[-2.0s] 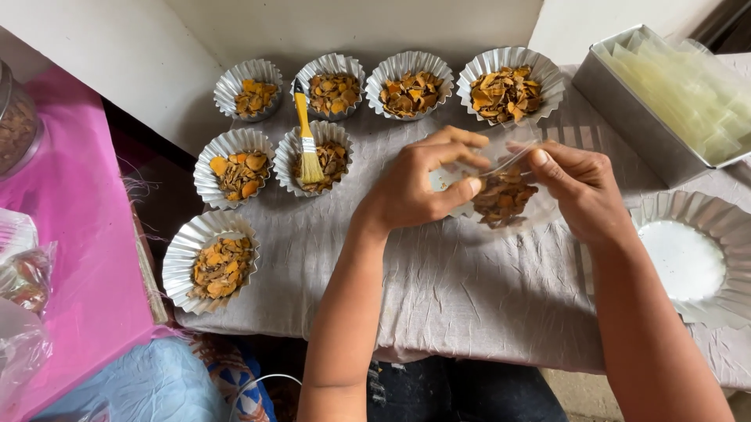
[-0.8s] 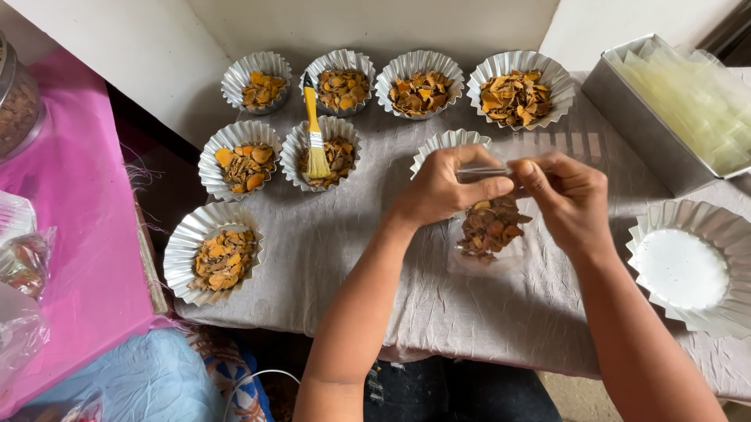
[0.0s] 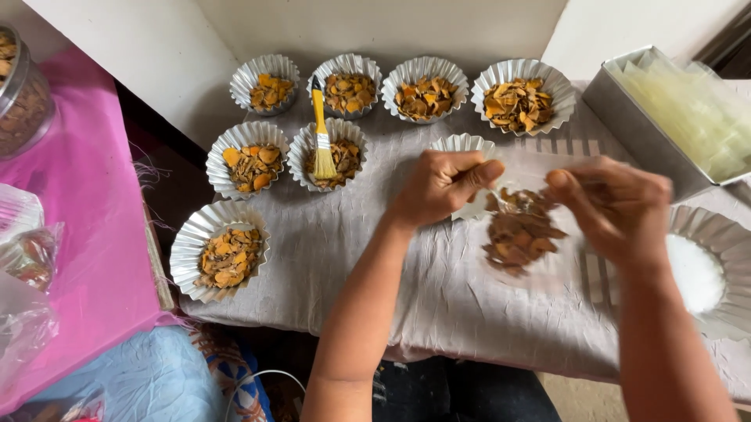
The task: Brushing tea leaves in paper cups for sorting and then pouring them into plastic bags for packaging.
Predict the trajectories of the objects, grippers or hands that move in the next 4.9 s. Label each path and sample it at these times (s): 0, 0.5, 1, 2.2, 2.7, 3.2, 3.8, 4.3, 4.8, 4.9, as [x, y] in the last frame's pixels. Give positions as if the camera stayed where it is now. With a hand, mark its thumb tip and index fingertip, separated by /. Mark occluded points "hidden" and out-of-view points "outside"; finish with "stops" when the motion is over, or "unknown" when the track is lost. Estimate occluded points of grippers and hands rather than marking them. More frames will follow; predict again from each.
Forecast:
clear plastic bag of dried slices: [522, 229] [630, 241] [724, 253] [724, 253] outside outside outside outside hidden hidden
large fluted silver cup: [702, 272] [702, 272] [702, 272] [702, 272] outside outside outside outside hidden hidden
medium fluted silver cup: [465, 164] [465, 164] [465, 164] [465, 164] [465, 164] [483, 175] [512, 184] [516, 184] [532, 175] [532, 175]
left hand: [499, 170]/[485, 196] [458, 124]/[458, 148] [461, 137]/[445, 161] [482, 147]/[471, 161] [479, 146]/[465, 158] [478, 229]/[493, 218] [515, 229]/[526, 225] [530, 225]/[534, 229] [410, 183]/[397, 154] [372, 189]/[358, 164]

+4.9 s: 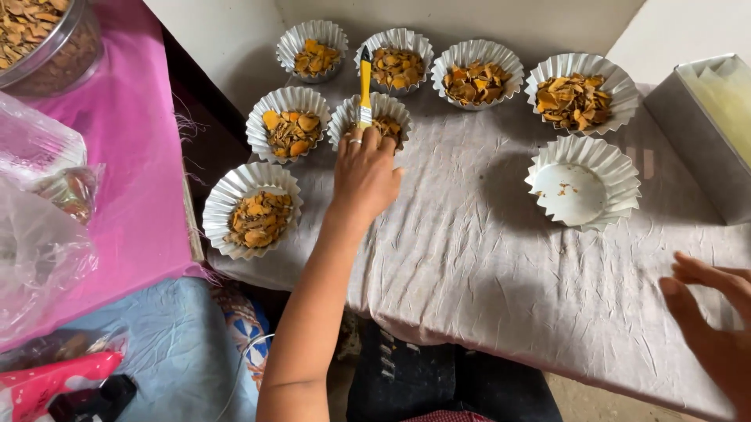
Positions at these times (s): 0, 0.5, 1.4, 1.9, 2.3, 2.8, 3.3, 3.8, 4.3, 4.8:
small fluted silver cup of dried slices: [370, 124] [457, 150] [477, 161] stops
yellow-handled brush: [365, 94] [433, 119] [463, 91] [414, 92] [410, 107] [429, 121] [429, 109] [426, 111] [423, 115] [425, 119]
dried orange slice: hidden hidden hidden hidden [472, 143] [494, 141] [542, 164] [589, 188] stops
left hand: [404, 171]/[394, 143] [496, 188]/[491, 172] [467, 87]/[458, 93] [434, 104]/[417, 100] [428, 108]/[410, 100] [473, 121]/[456, 110] [456, 109]/[450, 108] [453, 103]/[448, 108] [455, 111]/[450, 112] [452, 111]/[447, 110]
right hand: [662, 287]/[675, 256] [569, 235]/[596, 179] [557, 220]/[563, 183] [472, 151]/[474, 144] [476, 151]/[478, 143] [496, 148]/[504, 135] [568, 159]/[571, 148] [481, 163]/[487, 156] [548, 169]/[553, 156] [470, 154]/[474, 151]

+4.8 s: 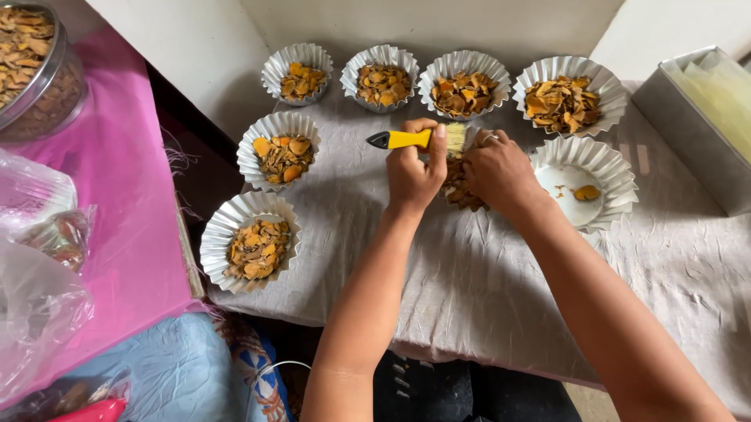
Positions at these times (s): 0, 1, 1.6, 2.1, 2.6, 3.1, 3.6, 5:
yellow-handled brush: [415, 138] [424, 143] [432, 150] [420, 141] [419, 140] [420, 146] [415, 139] [419, 139]
left hand: [442, 130]/[437, 129] [449, 134]/[444, 131] [464, 142]/[463, 140] [449, 136]/[446, 135] [446, 132]/[444, 133] [457, 138]/[457, 137] [443, 134]/[442, 134] [445, 134]/[443, 133]
right hand: [463, 167]/[467, 163] [501, 167]/[495, 160] [493, 164]/[492, 160] [563, 179]/[572, 178] [475, 179]/[481, 176] [491, 154]/[490, 150] [587, 163]/[574, 156] [541, 159]/[539, 154]

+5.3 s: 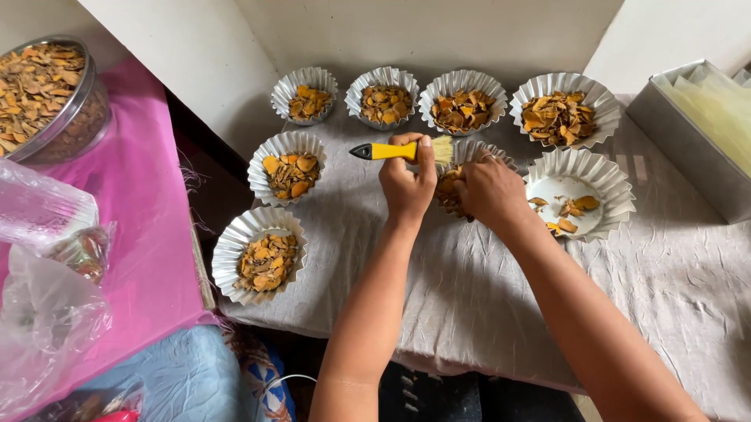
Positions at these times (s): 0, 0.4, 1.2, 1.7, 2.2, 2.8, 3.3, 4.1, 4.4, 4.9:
yellow-handled brush: [401, 151] [438, 161] [408, 152] [446, 161] [422, 154] [416, 152] [414, 154] [414, 153] [412, 151] [438, 155]
left hand: [424, 141]/[423, 142] [464, 155]/[463, 155] [431, 143]/[431, 143] [465, 160]/[465, 159] [444, 152]/[442, 149] [442, 148]/[444, 148] [441, 148]/[440, 146] [440, 144]/[438, 144] [437, 145]/[436, 145] [455, 153]/[455, 153]
right hand: [457, 187]/[467, 187] [496, 176]/[496, 169] [463, 199]/[469, 196] [515, 162]/[516, 157] [547, 173]/[538, 176] [486, 181]/[486, 173] [590, 157]/[590, 149] [483, 192]/[489, 192] [477, 191]/[484, 198] [496, 170]/[491, 171]

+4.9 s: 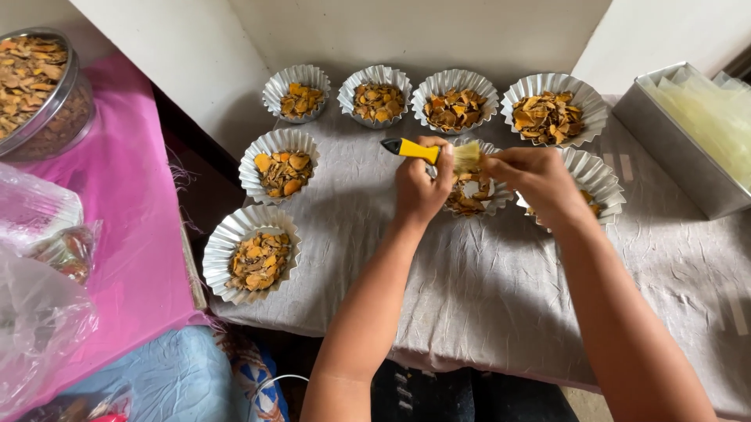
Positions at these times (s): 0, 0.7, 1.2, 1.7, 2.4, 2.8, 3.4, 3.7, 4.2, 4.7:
yellow-handled brush: [431, 152] [406, 150] [411, 151] [414, 145] [426, 152] [414, 147] [415, 148] [424, 150] [410, 147] [411, 144]
left hand: [447, 150]/[447, 150] [429, 140]/[428, 140] [439, 143]/[440, 144] [438, 143]/[438, 142] [451, 148]/[450, 148] [437, 144]/[436, 142] [439, 141]/[437, 142] [448, 147]/[449, 149] [437, 144]/[436, 143] [438, 142]/[437, 144]
right hand: [488, 167]/[483, 168] [464, 185]/[460, 183] [472, 159]/[471, 158] [546, 170]/[541, 163] [475, 173]/[475, 155] [569, 180]/[570, 156] [464, 185]/[462, 177] [487, 161]/[489, 160] [554, 179]/[568, 188] [478, 193]/[488, 189]

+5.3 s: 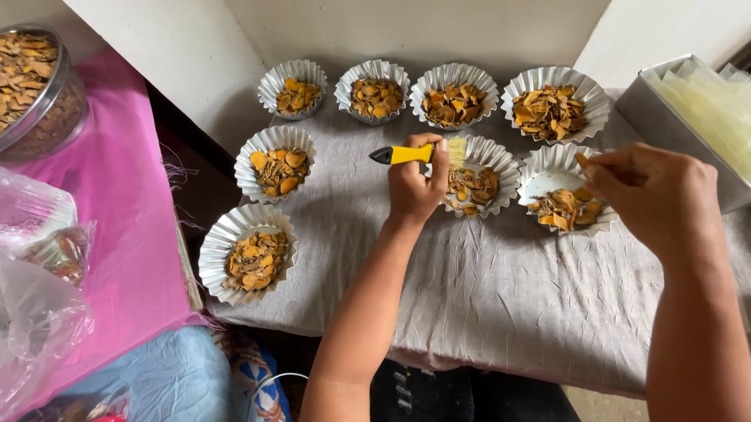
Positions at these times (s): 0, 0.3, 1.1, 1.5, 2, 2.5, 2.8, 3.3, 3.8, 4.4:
yellow-handled brush: [418, 154] [417, 153] [435, 157] [419, 150] [409, 148] [424, 156] [415, 148] stops
left hand: [443, 149]/[443, 145] [443, 149]/[441, 145] [459, 151]/[457, 147] [448, 144]/[447, 141] [434, 136]/[432, 134] [451, 147]/[448, 143] [443, 144]/[442, 142] stops
right hand: [574, 186]/[578, 171] [507, 190]/[506, 172] [497, 161]/[492, 157] [602, 175]/[595, 183] [470, 177]/[475, 183] [493, 153]/[489, 154] [606, 143]/[610, 131] [484, 201]/[487, 198] [485, 164]/[483, 160] [574, 191]/[578, 176]

